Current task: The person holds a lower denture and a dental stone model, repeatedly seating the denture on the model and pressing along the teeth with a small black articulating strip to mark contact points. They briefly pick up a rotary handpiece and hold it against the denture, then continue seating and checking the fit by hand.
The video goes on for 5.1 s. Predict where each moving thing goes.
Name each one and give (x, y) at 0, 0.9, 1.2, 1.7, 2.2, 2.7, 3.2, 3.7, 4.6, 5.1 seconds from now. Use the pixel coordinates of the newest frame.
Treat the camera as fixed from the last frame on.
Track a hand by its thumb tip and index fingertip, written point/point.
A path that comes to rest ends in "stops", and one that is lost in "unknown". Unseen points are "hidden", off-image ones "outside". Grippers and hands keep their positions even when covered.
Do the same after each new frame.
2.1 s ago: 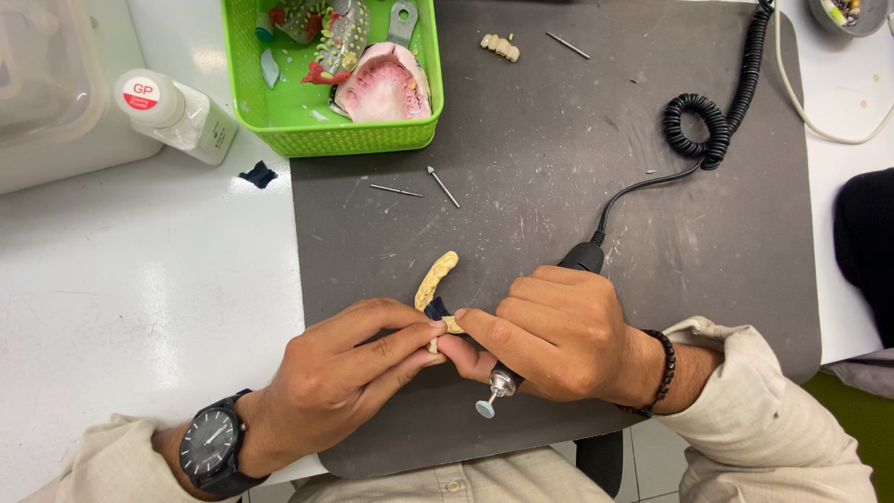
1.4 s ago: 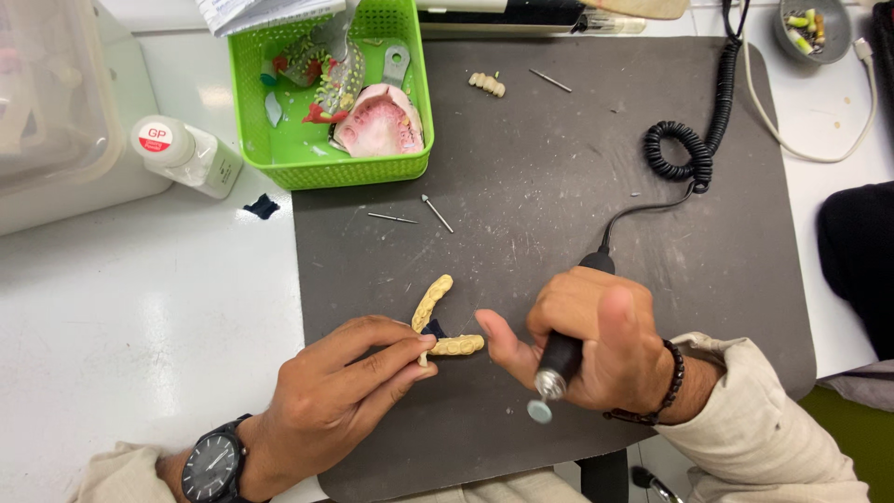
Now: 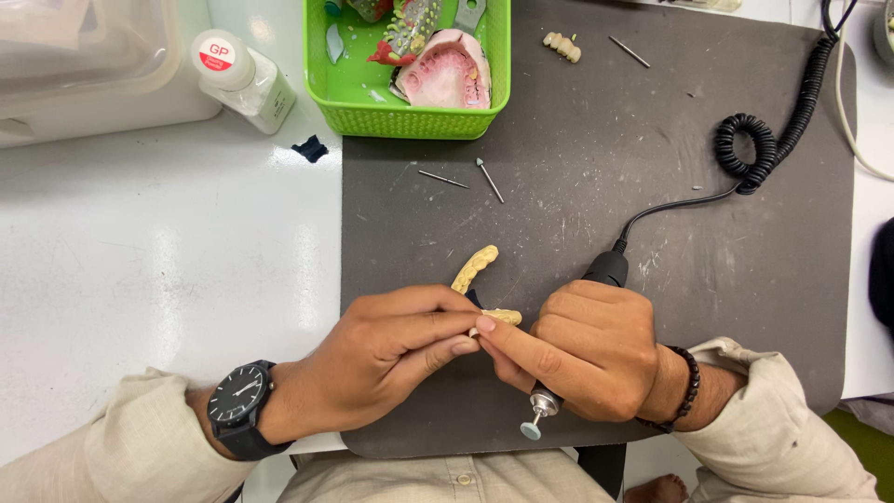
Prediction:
black rotary handpiece: (578, 330) (577, 326) (579, 311) (574, 299) (649, 328) (578, 302) (608, 312) (575, 301) (586, 303) (587, 304)
small ivory denture piece: (474, 331) (475, 346) (469, 329) (473, 335) (474, 340) (483, 347) (477, 344) (484, 350) (490, 360) (490, 363)
left hand: (468, 348)/(485, 323) (470, 361)/(486, 328) (471, 351)/(478, 316) (478, 354)/(478, 323) (476, 361)/(477, 326) (477, 367)/(488, 333) (479, 365)/(484, 331) (477, 371)/(488, 338) (486, 384)/(497, 348) (487, 388)/(497, 352)
right hand: (492, 332)/(485, 316) (487, 336)/(498, 320) (513, 319)/(522, 303) (496, 332)/(518, 308) (550, 369)/(623, 340) (463, 374)/(555, 339) (494, 387)/(578, 337) (461, 382)/(554, 336) (468, 404)/(562, 342) (468, 409)/(562, 348)

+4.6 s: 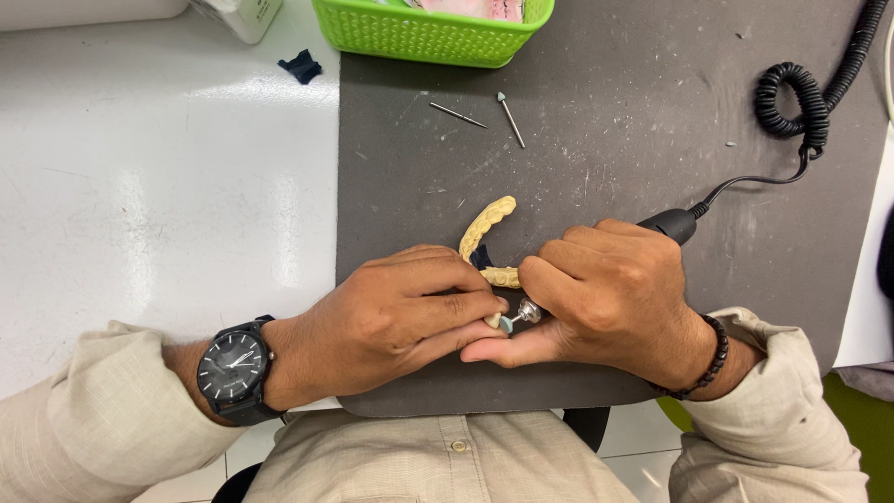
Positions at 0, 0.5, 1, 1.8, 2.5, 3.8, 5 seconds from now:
black rotary handpiece: (603, 263) (603, 264) (601, 265) (625, 248) (649, 146) (665, 129) (665, 129)
small ivory denture piece: (493, 320) (493, 323) (493, 322) (488, 314) hidden (489, 243) (499, 280)
left hand: (488, 345)/(501, 308) (488, 348)/(501, 311) (487, 346)/(499, 310) (485, 336)/(496, 300) (451, 271)/(476, 243) (401, 285)/(397, 281) (451, 316)/(488, 279)
right hand: (466, 364)/(569, 303) (466, 368)/(567, 310) (465, 365)/(564, 308) (497, 314)/(582, 271) (576, 148)/(592, 95) (497, 259)/(499, 229) (508, 284)/(517, 262)

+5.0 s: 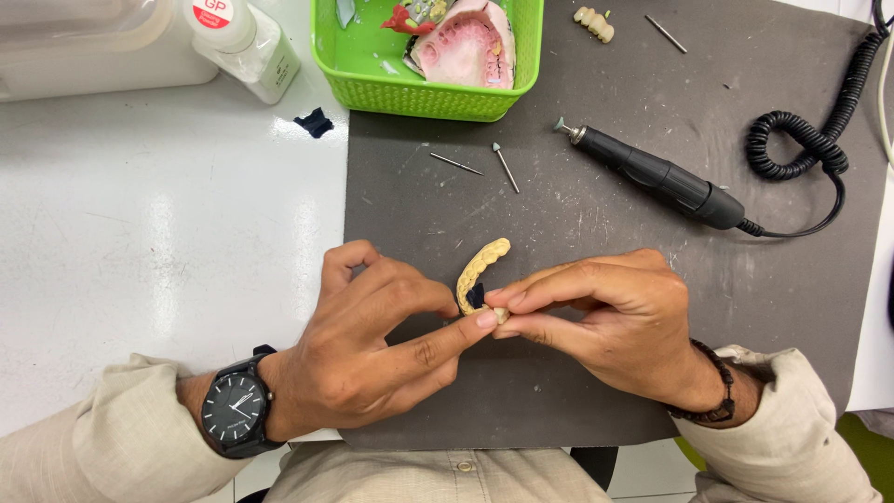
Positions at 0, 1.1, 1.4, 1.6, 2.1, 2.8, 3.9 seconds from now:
small ivory denture piece: (499, 316) (499, 312) (492, 311) (492, 314) (492, 308) (507, 290) (491, 311)
left hand: (453, 350)/(487, 317) (447, 327)/(473, 302) (439, 329)/(473, 306) (441, 329)/(472, 308) (446, 330)/(473, 307) (446, 338)/(478, 319) (457, 341)/(483, 314)
right hand: (508, 320)/(517, 299) (502, 331)/(508, 307) (492, 332)/(499, 305) (498, 336)/(502, 304) (510, 311)/(503, 292) (519, 305)/(509, 282) (503, 336)/(497, 310)

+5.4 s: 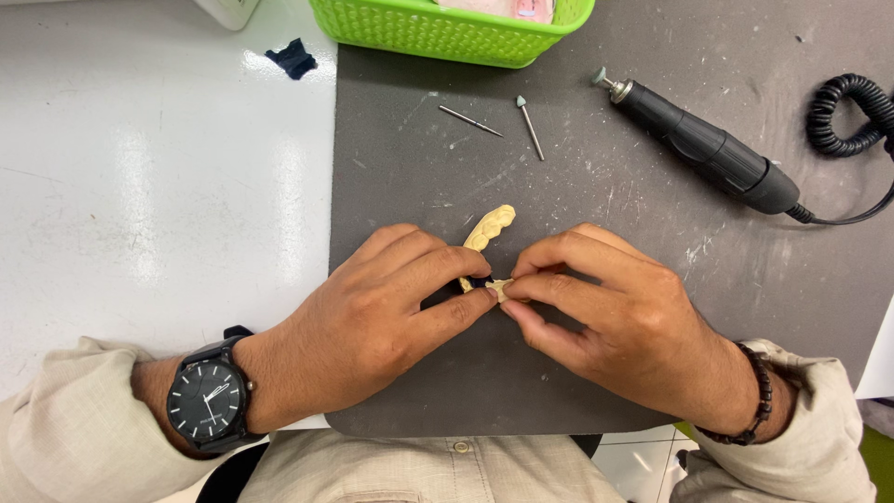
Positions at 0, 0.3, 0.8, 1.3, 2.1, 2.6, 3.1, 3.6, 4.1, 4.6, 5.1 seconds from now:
yellow dental stone model: (472, 260) (473, 261) (493, 277) (490, 272) (497, 245) (490, 252) (502, 290) (499, 278) (501, 285) (500, 273) (469, 267)
small black articulating strip: (479, 281) (479, 281) hidden hidden (500, 264) (501, 278) hidden hidden hidden (469, 298) (469, 298)
left hand: (463, 328)/(491, 296) (463, 326)/(490, 297) (475, 317)/(494, 269) (472, 316)/(487, 271) (452, 289)/(467, 242) (446, 285)/(452, 241) (449, 305)/(463, 265) (460, 291)/(464, 248) (466, 298)/(485, 247) (450, 266)/(450, 234) (462, 294)/(459, 239)
right hand: (514, 312)/(514, 289) (513, 320)/(513, 291) (522, 312)/(534, 263) (509, 310)/(524, 265) (521, 270)/(535, 235) (521, 287)/(546, 255) (522, 302)/(533, 275) (488, 300)/(511, 255) (498, 300)/(514, 265) (531, 279)/(514, 217) (511, 293)/(501, 238)

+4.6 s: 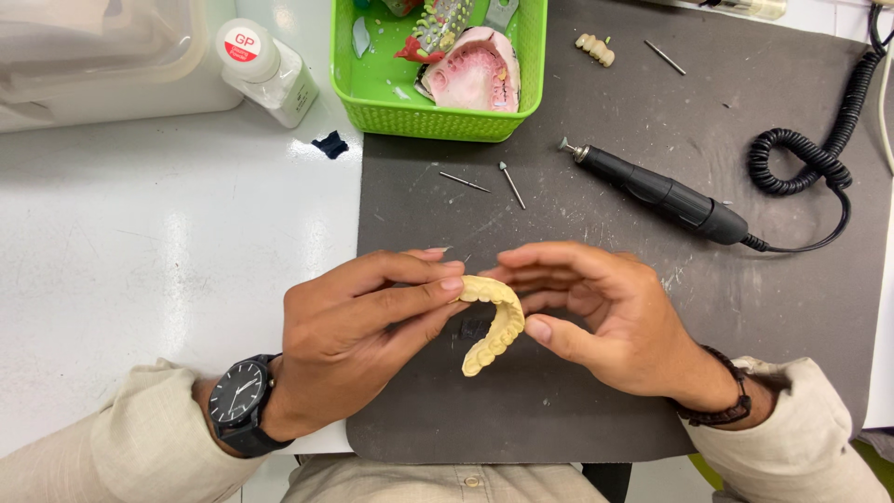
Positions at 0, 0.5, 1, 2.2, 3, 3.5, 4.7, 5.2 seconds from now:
yellow dental stone model: (500, 307) (475, 305) (484, 319) (536, 262) (523, 293) (483, 300) (522, 304) (519, 309)
small ivory denture piece: hidden hidden hidden (501, 248) hidden hidden (494, 286) (491, 290)
left hand: (458, 303)/(456, 275) (469, 328)/(464, 279) (479, 338)/(468, 313) (454, 294)/(462, 229) (470, 318)/(499, 274) (474, 330)/(481, 275) (475, 325)/(477, 268) (472, 325)/(472, 276)
right hand: (531, 316)/(512, 262) (515, 330)/(502, 279) (512, 326)/(502, 292) (572, 255)/(529, 238) (550, 284)/(515, 265) (524, 323)/(518, 284) (563, 295)/(518, 282) (551, 305)/(514, 281)

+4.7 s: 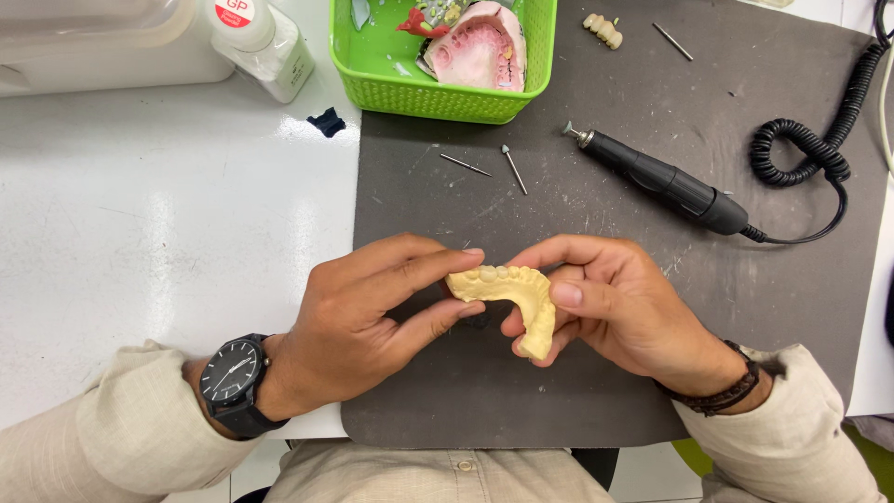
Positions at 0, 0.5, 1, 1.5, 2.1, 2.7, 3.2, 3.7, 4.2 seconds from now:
yellow dental stone model: (520, 291) (517, 296) (521, 240) (490, 267) (501, 282) (507, 258) (501, 237) (486, 231) (486, 231)
left hand: (472, 312)/(476, 254) (469, 311)/(470, 262) (457, 289)/(465, 219) (455, 289)/(455, 249) (456, 289)/(455, 249) (462, 294)/(449, 255) (432, 256)/(434, 218) (422, 270)/(434, 247) (425, 261)/(433, 236)
right hand: (561, 283)/(515, 269) (548, 293)/(511, 268) (544, 264)/(532, 214) (528, 299)/(528, 253) (522, 319)/(511, 248) (532, 275)/(517, 234) (529, 280)/(532, 255) (529, 307)/(530, 285) (493, 339)/(486, 317)

